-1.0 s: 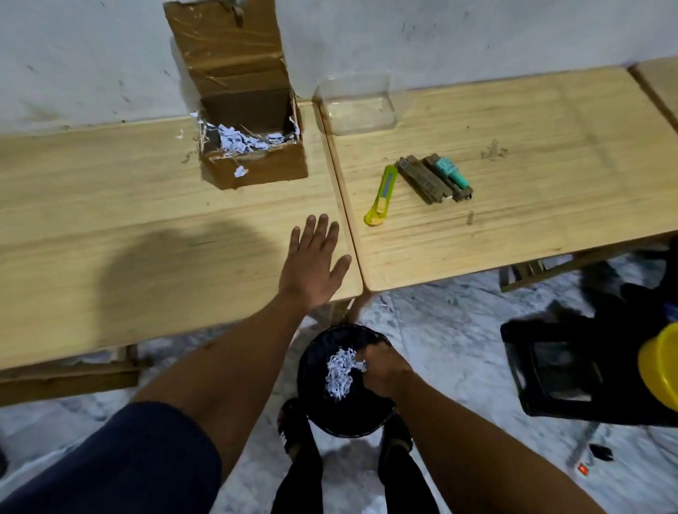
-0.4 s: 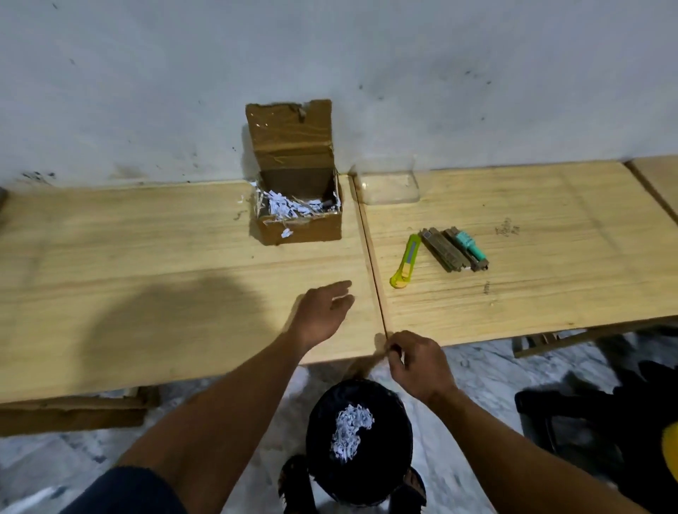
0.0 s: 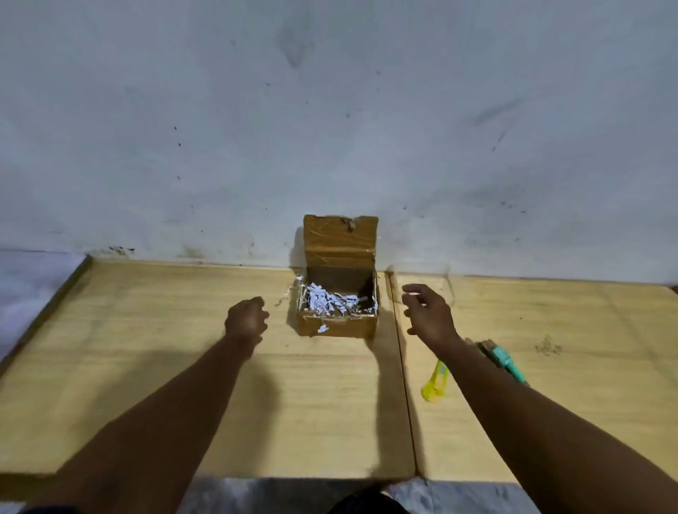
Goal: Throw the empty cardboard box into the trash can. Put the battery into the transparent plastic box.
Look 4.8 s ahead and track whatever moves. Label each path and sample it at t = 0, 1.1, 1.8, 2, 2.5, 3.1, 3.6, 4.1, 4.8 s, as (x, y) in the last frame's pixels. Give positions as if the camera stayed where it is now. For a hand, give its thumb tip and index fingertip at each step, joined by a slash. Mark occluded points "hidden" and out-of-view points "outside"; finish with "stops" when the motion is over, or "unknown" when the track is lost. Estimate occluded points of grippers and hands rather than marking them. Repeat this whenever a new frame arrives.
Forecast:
brown cardboard box: (338, 305) (341, 311) outside outside outside outside hidden hidden hidden
bundle of brown and teal batteries: (500, 360) (500, 360) (500, 360) (500, 360) (500, 360) (500, 360) (500, 360) (485, 356) (451, 269)
left hand: (266, 308)/(267, 309) (316, 282)/(314, 279) (396, 474)/(362, 461) outside outside outside (403, 330)/(388, 313) (380, 335)/(363, 312) (392, 270)/(382, 266)
right hand: (407, 297)/(400, 291) (354, 285)/(372, 285) (453, 511)/outside outside outside outside/(457, 510) (468, 343)/(492, 327) (472, 352)/(481, 337) (440, 272)/(441, 255)

